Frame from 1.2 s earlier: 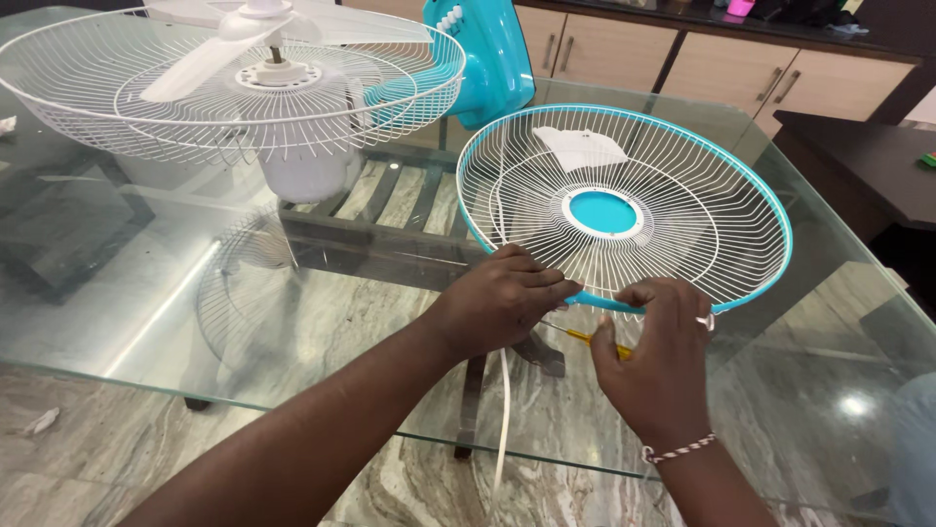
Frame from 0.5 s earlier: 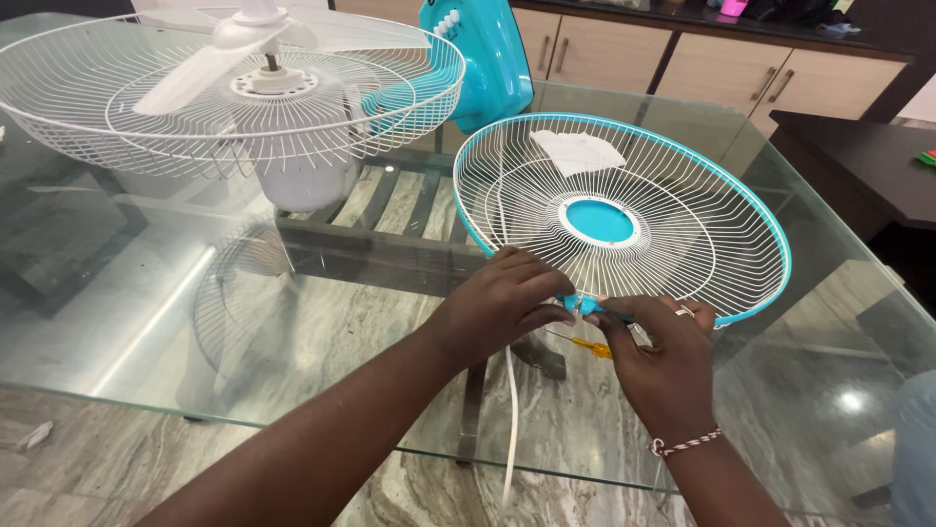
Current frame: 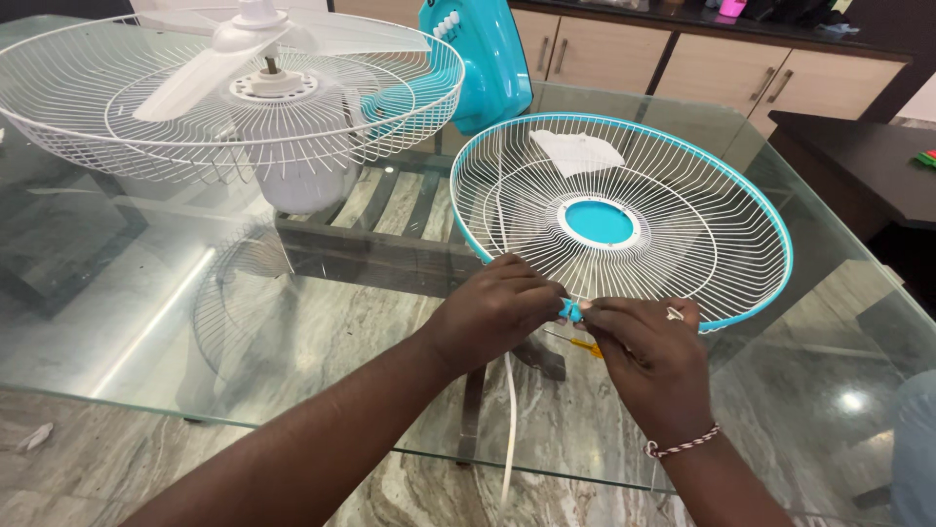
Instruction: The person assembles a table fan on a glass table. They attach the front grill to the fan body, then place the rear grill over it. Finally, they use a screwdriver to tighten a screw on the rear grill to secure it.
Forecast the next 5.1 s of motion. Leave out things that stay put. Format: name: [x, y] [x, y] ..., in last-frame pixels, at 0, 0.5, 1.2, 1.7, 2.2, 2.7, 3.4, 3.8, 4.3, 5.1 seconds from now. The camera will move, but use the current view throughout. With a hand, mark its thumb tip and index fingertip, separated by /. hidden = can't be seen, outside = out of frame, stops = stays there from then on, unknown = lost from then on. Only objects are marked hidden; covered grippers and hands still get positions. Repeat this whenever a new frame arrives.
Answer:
yellow-handled screwdriver: [584, 346] [584, 346] [584, 346] [584, 346] [600, 350] [647, 355] [645, 356] [645, 354] [640, 356] [637, 338]
left hand: [558, 318]/[556, 306] [553, 322]/[600, 301] [546, 333]/[596, 320] [561, 328]/[607, 324] [561, 329]/[603, 322] [555, 321]/[609, 316] [555, 323]/[610, 316] [552, 325]/[605, 317] stops
right hand: [589, 329]/[587, 316] [592, 326]/[634, 300] [587, 334]/[645, 296] [589, 341]/[651, 288] [622, 385]/[622, 348] [685, 393]/[676, 354] [681, 391]/[675, 355] [681, 391]/[672, 359] [683, 381]/[668, 356] [650, 364]/[652, 334]

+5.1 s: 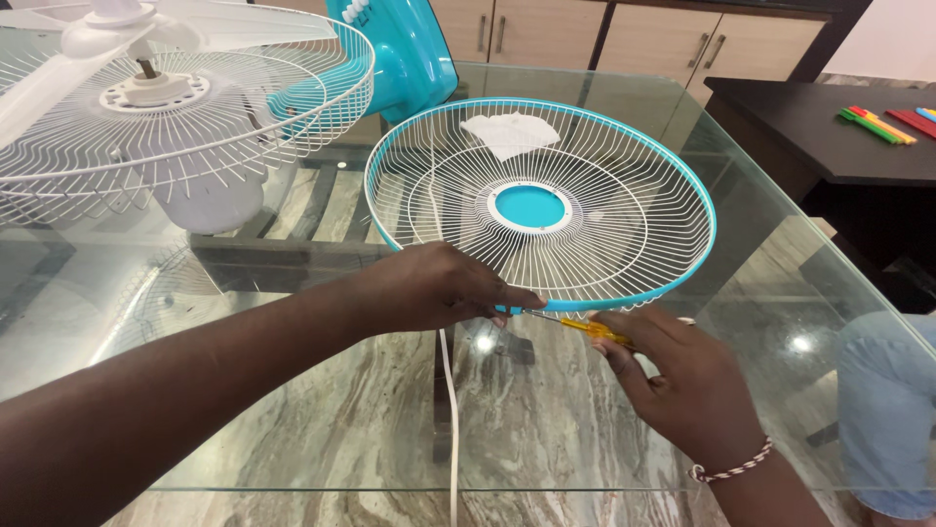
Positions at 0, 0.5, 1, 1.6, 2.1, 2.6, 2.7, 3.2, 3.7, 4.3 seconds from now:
yellow-handled screwdriver: [585, 326] [592, 337] [588, 332] [597, 336] [588, 335] [582, 335] [580, 335] [586, 340] [583, 343] [562, 327]
left hand: [486, 316]/[545, 305] [493, 324]/[549, 309] [499, 323]/[551, 308] [495, 323]/[542, 295] [498, 325]/[544, 283] [496, 326]/[543, 291] [498, 326]/[544, 291] [497, 324]/[542, 288] [495, 325]/[530, 279] [500, 342]/[511, 307]
right hand: [600, 351]/[601, 320] [592, 353]/[607, 328] [592, 348]/[604, 338] [598, 354]/[614, 337] [586, 348]/[609, 336] [580, 351]/[587, 330] [593, 348]/[603, 347] [577, 355]/[593, 339] [569, 358]/[593, 344] [572, 348]/[581, 330]

